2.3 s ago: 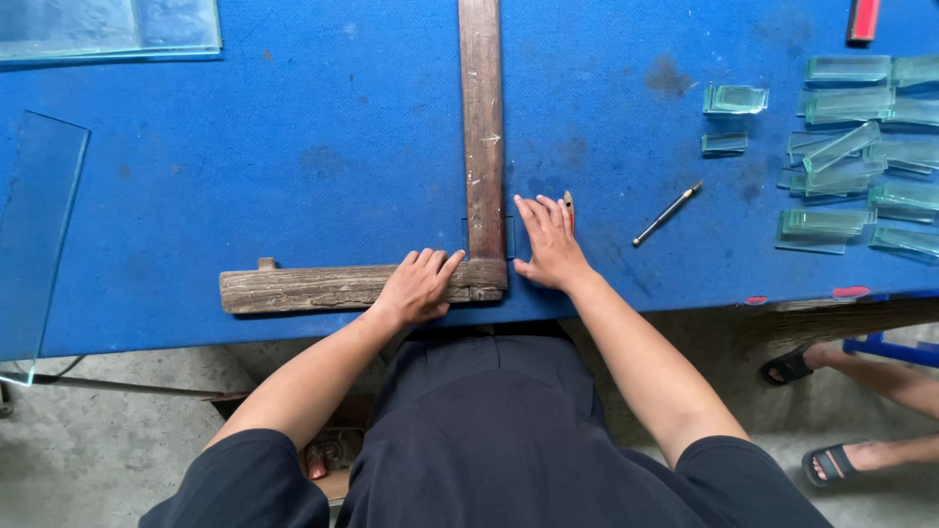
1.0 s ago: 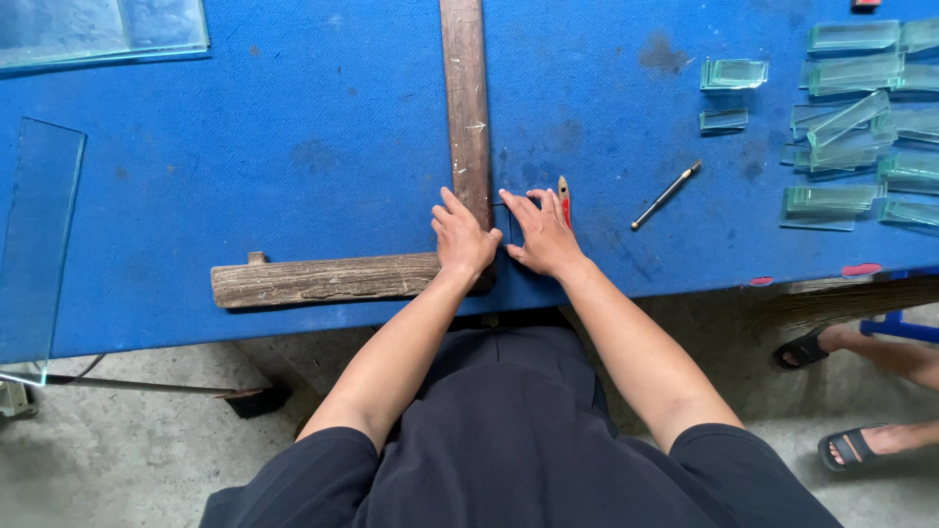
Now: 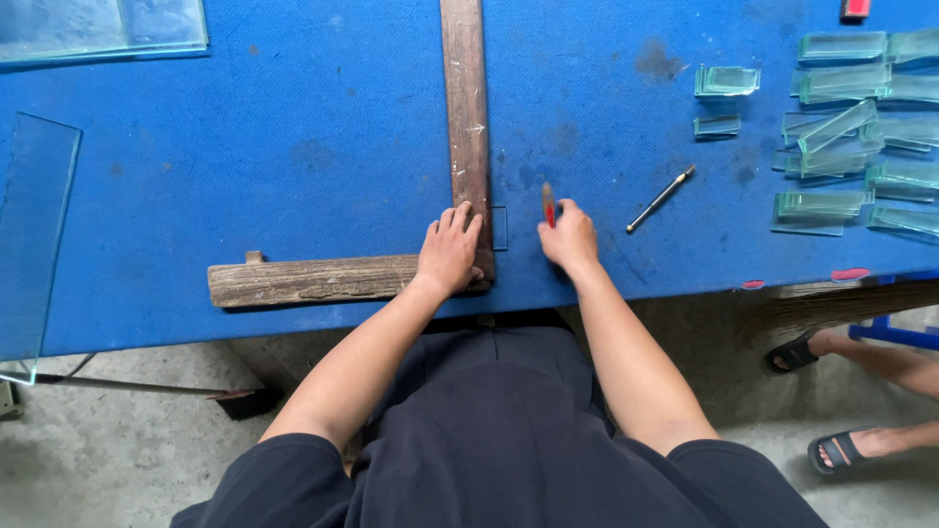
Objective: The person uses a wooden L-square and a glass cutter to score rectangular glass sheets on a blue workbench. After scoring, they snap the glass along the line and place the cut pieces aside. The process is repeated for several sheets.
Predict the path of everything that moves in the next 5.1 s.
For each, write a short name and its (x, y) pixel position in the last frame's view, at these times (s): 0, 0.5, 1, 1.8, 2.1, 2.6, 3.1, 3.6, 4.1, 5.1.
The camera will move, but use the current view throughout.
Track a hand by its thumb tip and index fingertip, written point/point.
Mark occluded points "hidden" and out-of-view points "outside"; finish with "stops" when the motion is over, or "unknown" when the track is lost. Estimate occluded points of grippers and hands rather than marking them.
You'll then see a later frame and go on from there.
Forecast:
red-handled brush: (550, 214) (536, 251) (546, 162) stops
pen-shaped glass cutter: (660, 199) (660, 199) (660, 199) (618, 226) (561, 232) (523, 235) (494, 239) (501, 241) (502, 227) (546, 260)
left hand: (478, 280)/(479, 217) (478, 279)/(482, 217) (479, 280)/(481, 216) (478, 281)/(480, 218) (480, 280)/(482, 217) (480, 281)/(484, 216) (476, 243)/(487, 215) (481, 277)/(488, 215) (482, 280)/(488, 217) (469, 305)/(471, 217)
right hand: (546, 226)/(559, 206) (525, 245)/(519, 249) (550, 159)/(546, 168) (601, 251)/(614, 205) (553, 217)/(540, 212) (511, 225)/(510, 213) (487, 227)/(490, 218) (493, 226)/(493, 217) (493, 216)/(492, 213) (534, 250)/(529, 247)

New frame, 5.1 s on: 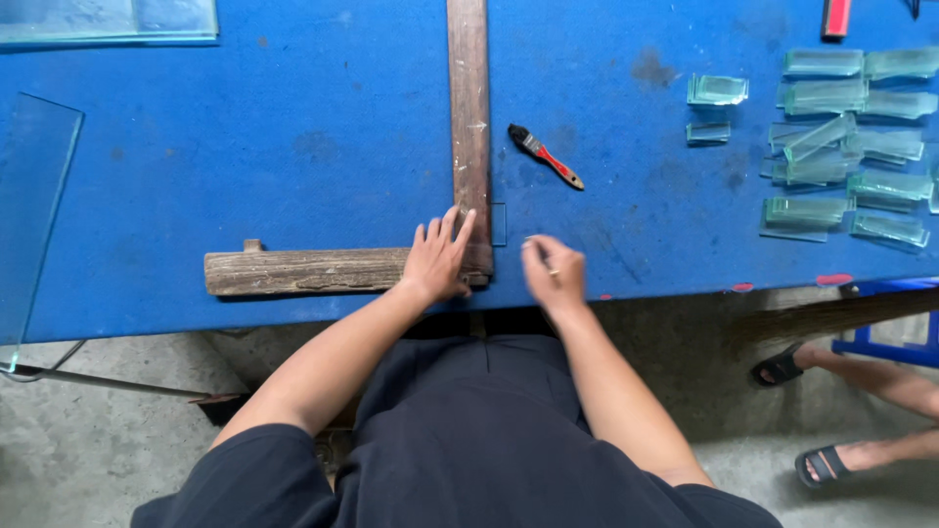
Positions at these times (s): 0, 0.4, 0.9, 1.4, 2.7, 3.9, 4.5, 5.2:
wooden L-square: (471, 179) (408, 182) (384, 180) stops
red-handled brush: (546, 155) (546, 155) (543, 169) (546, 185) (518, 247) (510, 249) stops
pen-shaped glass cutter: (543, 257) (620, 205) stops
small square glass piece: (494, 224) (494, 224) (485, 223) (481, 163) (508, 174) (502, 177) (499, 176) (493, 179)
small narrow glass strip: hidden hidden hidden hidden hidden (519, 177) (630, 135) (705, 130)
left hand: (466, 298)/(471, 211) (372, 291)/(381, 222) (472, 248)/(485, 192) (466, 194)/(467, 137) (502, 200)/(502, 151) (498, 160)/(470, 131) (490, 200)/(486, 134) (404, 240)/(356, 191)
right hand: (531, 245)/(526, 242) (638, 191)/(640, 176) (547, 163)/(552, 175) (552, 171)/(553, 184) (526, 212)/(527, 204) (530, 176)/(536, 131) (613, 151)/(663, 98) (530, 189)/(536, 137)

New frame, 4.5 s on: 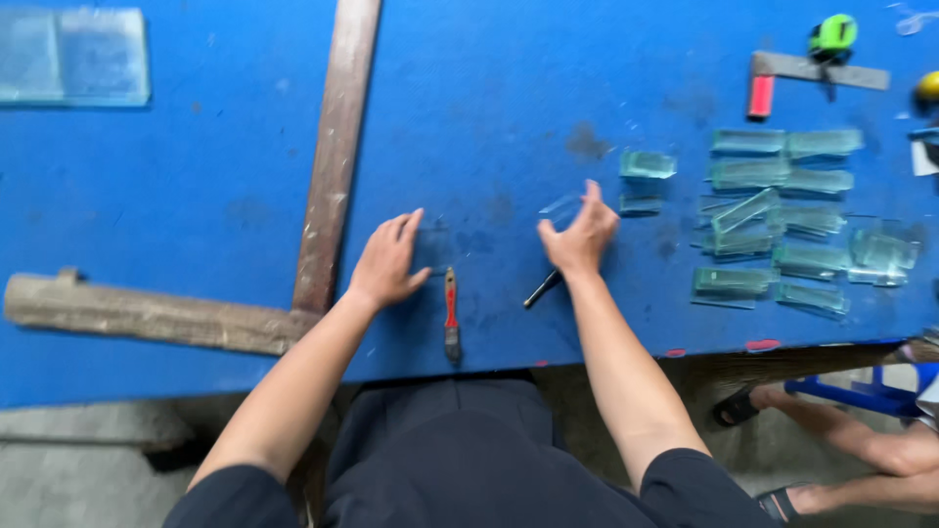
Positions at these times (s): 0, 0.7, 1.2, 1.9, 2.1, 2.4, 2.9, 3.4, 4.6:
wooden L-square: (323, 242) (320, 244) (349, 245) (391, 241) stops
red-handled brush: (452, 311) (452, 311) (452, 311) (480, 305) (482, 299) (491, 289) (476, 271) (449, 272) (500, 246)
small square glass piece: (433, 249) (429, 251) (416, 272) stops
small narrow glass strip: (563, 210) (639, 204) stops
left hand: (425, 271)/(419, 209) (338, 310)/(287, 262) (366, 311)/(324, 281) (411, 300)/(371, 274) (419, 295)/(379, 272) (416, 293)/(378, 272) (416, 293)/(378, 273) (418, 320)/(365, 255) (395, 349)/(379, 273)
right hand: (549, 224)/(592, 180) (466, 260)/(470, 212) (415, 290)/(398, 230) (470, 299)/(483, 266) (476, 295)/(491, 267) (491, 278)/(497, 282) (474, 273)/(473, 267) (444, 270)/(446, 271) (552, 277)/(549, 281)

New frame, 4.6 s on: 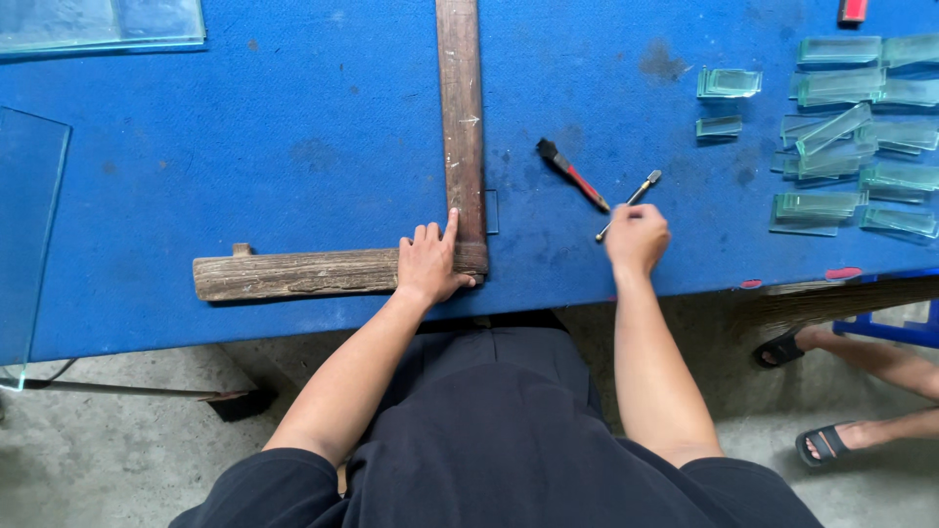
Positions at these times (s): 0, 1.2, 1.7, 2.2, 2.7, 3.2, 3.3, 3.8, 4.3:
wooden L-square: (464, 175) (464, 175) (464, 175) (464, 175) (464, 175) (463, 179) (463, 180) (402, 184) (399, 176)
red-handled brush: (574, 175) (574, 175) (574, 175) (574, 175) (574, 175) (574, 175) (574, 175) (569, 178) (520, 250)
pen-shaped glass cutter: (629, 204) (546, 214) (502, 220) (495, 222) (497, 236) (548, 255) (601, 232) (630, 191) (630, 191)
left hand: (473, 286)/(453, 210) (478, 242)/(471, 194) (475, 242)/(480, 197) (473, 238)/(483, 200) (477, 240)/(482, 198) (460, 308)/(459, 216) (441, 298)/(447, 228) (438, 254)/(433, 189) (475, 222)/(484, 153)
right hand: (629, 209)/(625, 214) (534, 199)/(523, 193) (490, 207)/(491, 202) (489, 206)/(489, 205) (492, 223)/(491, 224) (535, 235)/(533, 239) (592, 209)/(588, 212) (578, 200)/(585, 182) (528, 253)/(516, 251)

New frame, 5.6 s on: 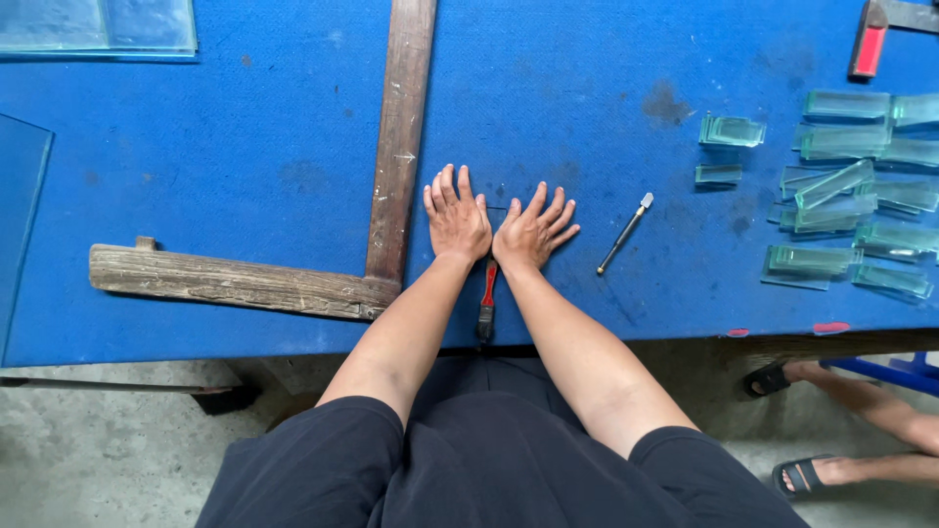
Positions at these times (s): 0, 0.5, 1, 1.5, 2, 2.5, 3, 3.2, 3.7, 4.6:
wooden L-square: (392, 207) (392, 207) (392, 207) (392, 207) (392, 207) (392, 207) (392, 207) (392, 207) (386, 213) (443, 214)
red-handled brush: (489, 292) (489, 292) (489, 292) (489, 292) (489, 292) (489, 292) (487, 296) (498, 306) (573, 273) (566, 275)
small square glass piece: (491, 224) (489, 220) (479, 230) (475, 229) (481, 231) (481, 231) (478, 236) (475, 237) (465, 253) (541, 239)
small narrow glass strip: hidden hidden (500, 231) (502, 227) (729, 183) (724, 174) (714, 178) stops
left hand: (481, 196)/(463, 168) (478, 195)/(459, 165) (461, 193)/(457, 174) (465, 245)/(459, 197) (461, 240)/(450, 206) (431, 235)/(412, 203) (467, 266)/(479, 199) (468, 259)/(485, 200) (393, 336)/(360, 249) (427, 337)/(418, 269)
right hand: (516, 202)/(543, 185) (512, 200)/(540, 182) (540, 205)/(543, 189) (506, 259)/(497, 193) (693, 197)/(784, 162) (703, 179)/(777, 154) (474, 288)/(491, 280) (490, 299)/(499, 291) (532, 272)/(537, 239) (531, 262)/(542, 205)

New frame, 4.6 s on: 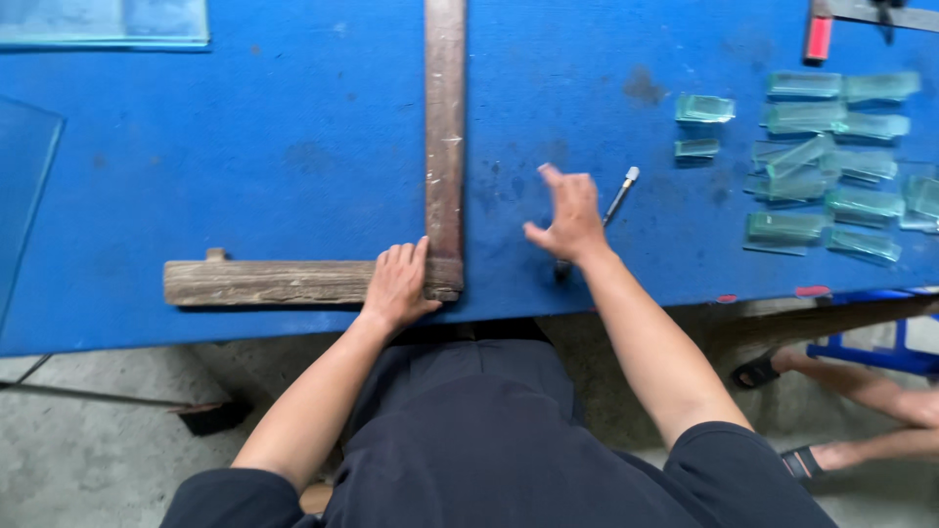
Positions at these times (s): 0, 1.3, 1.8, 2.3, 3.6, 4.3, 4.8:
wooden L-square: (445, 188) (440, 200) (416, 186) (414, 128) (414, 128) (414, 128) (447, 164)
small square glass piece: (540, 202) (692, 168) stops
long rectangular glass sheet: (21, 205) (21, 205) (21, 205) (21, 205) (130, 144) (412, 155) (566, 162)
left hand: (433, 307)/(424, 238) (517, 237)/(508, 207) (328, 231)/(314, 218) (18, 323)/outside outside (392, 185)/(381, 136) (403, 284)/(425, 218)
right hand: (531, 227)/(540, 167) (534, 204)/(499, 219) (403, 253)/(391, 220) (50, 229)/outside (67, 52)/(93, 55) (550, 129)/(523, 120) (707, 172)/(682, 158)

